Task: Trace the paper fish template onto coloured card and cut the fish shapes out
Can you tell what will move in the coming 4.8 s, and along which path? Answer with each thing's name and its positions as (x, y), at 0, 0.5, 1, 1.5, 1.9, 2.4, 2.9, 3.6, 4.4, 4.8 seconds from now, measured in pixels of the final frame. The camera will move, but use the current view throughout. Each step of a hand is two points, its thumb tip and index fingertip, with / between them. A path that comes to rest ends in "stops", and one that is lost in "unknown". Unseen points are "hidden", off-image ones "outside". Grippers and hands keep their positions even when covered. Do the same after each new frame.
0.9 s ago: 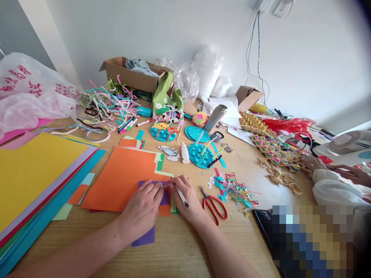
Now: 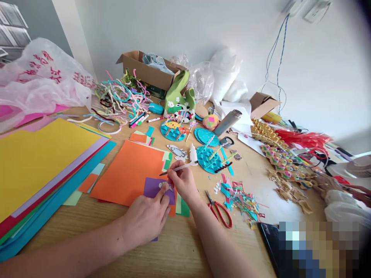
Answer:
white pen with black tip: (179, 168) (177, 171) (176, 172) (174, 174) (174, 175) (174, 176) (174, 175) (174, 175) (192, 173) (211, 185)
small white paper fish template: (165, 186) (163, 185) (163, 185) (162, 185) (162, 185) (162, 186) (162, 185) (162, 185) (166, 186) (166, 177)
left hand: (167, 206)/(166, 198) (169, 211)/(166, 202) (169, 210)/(166, 202) (170, 209)/(169, 196) (170, 209)/(169, 197) (170, 210)/(169, 197) (170, 209)/(169, 197) (169, 211)/(169, 197) (167, 205)/(167, 193) (166, 195)/(164, 190)
right hand: (168, 171)/(171, 171) (168, 177)/(168, 177) (167, 177)/(167, 178) (165, 179)/(166, 180) (165, 180)/(166, 181) (165, 180)/(166, 181) (165, 181)/(166, 182) (165, 182)/(167, 183) (183, 165)/(178, 164) (204, 171)/(199, 170)

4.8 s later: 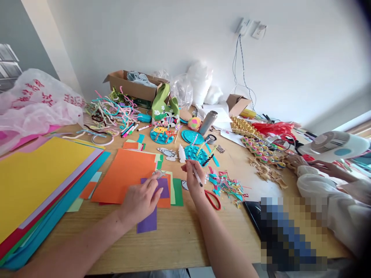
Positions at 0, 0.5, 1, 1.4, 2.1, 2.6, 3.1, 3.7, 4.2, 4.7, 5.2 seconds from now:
white pen with black tip: (196, 175) (200, 178) (202, 179) (203, 181) (205, 180) (206, 178) (174, 190) (173, 191) (183, 185) (164, 194) (164, 194)
L-shaped purple card: (151, 201) (151, 201) (151, 201) (151, 201) (151, 201) (151, 201) (148, 198) (147, 198) (142, 180) (146, 172) (148, 173)
small white paper fish template: (158, 175) (155, 166) (156, 160) (153, 161) (162, 156) (168, 153) stops
left hand: (159, 189)/(158, 186) (158, 179)/(157, 174) (159, 154)/(157, 155) (155, 158)/(153, 156) unknown
right hand: (188, 164)/(185, 165) (191, 164)/(187, 164) (190, 166)/(186, 165) (190, 167)/(186, 166) (192, 166)/(188, 164) (195, 165)/(191, 161) (165, 193)/(163, 179) (168, 189)/(163, 181) (177, 178)/(171, 175) (208, 189)/(201, 188) (211, 196)/(207, 197)

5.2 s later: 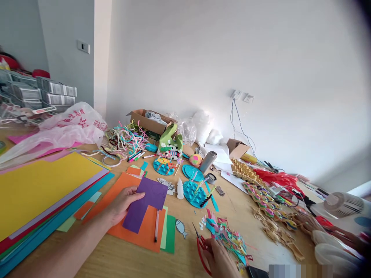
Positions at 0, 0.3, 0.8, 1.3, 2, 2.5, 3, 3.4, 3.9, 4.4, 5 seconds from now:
L-shaped purple card: (144, 201) (144, 202) (144, 204) (146, 207) (139, 202) (141, 205) (141, 206) (141, 206) (141, 207) (141, 208) (141, 211)
red-handled scissors: (202, 248) (200, 201) (175, 209) (175, 210) (173, 224) (173, 225) (173, 226) (173, 226) (173, 227) stops
left hand: (147, 194)/(149, 195) (148, 194)/(148, 194) (148, 196)/(151, 195) (151, 202)/(153, 198) (146, 198)/(145, 197) (148, 203)/(146, 201) (148, 203)/(146, 202) (148, 204)/(146, 203) (148, 205)/(147, 204) (148, 205)/(147, 205) (149, 208)/(149, 206)
right hand: (206, 245)/(202, 246) (199, 205)/(195, 201) (167, 209)/(170, 208) (164, 209)/(170, 208) (164, 230)/(171, 231) (164, 232)/(171, 233) (164, 231)/(171, 234) (164, 233)/(171, 234) (164, 233)/(171, 234) (163, 234)/(172, 233) (162, 236)/(171, 235)

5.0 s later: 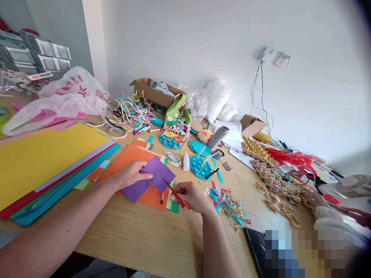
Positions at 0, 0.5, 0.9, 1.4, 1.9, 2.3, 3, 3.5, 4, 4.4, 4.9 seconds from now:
right hand: (168, 200)/(176, 200) (168, 199)/(175, 200) (167, 200)/(175, 200) (168, 200)/(173, 201) (168, 200)/(174, 201) (168, 200)/(177, 200) (167, 199)/(173, 200) (165, 198)/(172, 200) (163, 196)/(172, 200) stops

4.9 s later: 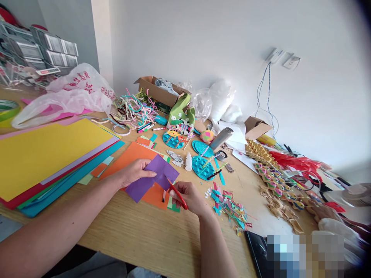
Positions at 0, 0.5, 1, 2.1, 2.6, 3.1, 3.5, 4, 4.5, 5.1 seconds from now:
red-handled scissors: (177, 193) (177, 195) (179, 197) (175, 193) (174, 194) (173, 193) (172, 194) (173, 194) (172, 195) (167, 194)
left hand: (159, 175)/(158, 172) (160, 177)/(158, 175) (158, 176)/(159, 173) (159, 173)/(159, 170) (159, 174)/(158, 172) (159, 173)/(158, 171) (159, 173)/(159, 171) (160, 174)/(162, 171) (160, 165)/(160, 170) (159, 164)/(160, 166)
right hand: (166, 194)/(171, 198) (165, 196)/(169, 201) (169, 199)/(168, 200) (164, 192)/(169, 196) (161, 196)/(169, 195) (160, 196)/(169, 194) (158, 192)/(166, 193) (158, 191)/(165, 193) (157, 194)/(166, 195) (154, 193)/(161, 196)

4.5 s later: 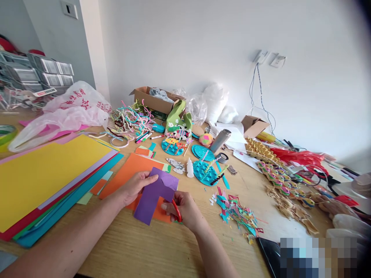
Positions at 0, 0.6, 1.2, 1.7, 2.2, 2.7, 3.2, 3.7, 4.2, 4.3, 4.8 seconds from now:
L-shaped purple card: (154, 193) (154, 195) (156, 197) (155, 197) (158, 198) (160, 199) (160, 198) (159, 198) (159, 199) stops
red-handled scissors: (175, 208) (169, 207) stops
right hand: (159, 208)/(169, 208) (156, 207)/(163, 209) (159, 201)/(162, 211) (160, 201)/(160, 210) (163, 196)/(163, 207) (161, 202)/(157, 206) (159, 199)/(154, 204) (158, 198)/(157, 206) (159, 197)/(157, 207) (159, 197)/(158, 208) (160, 195)/(155, 204)

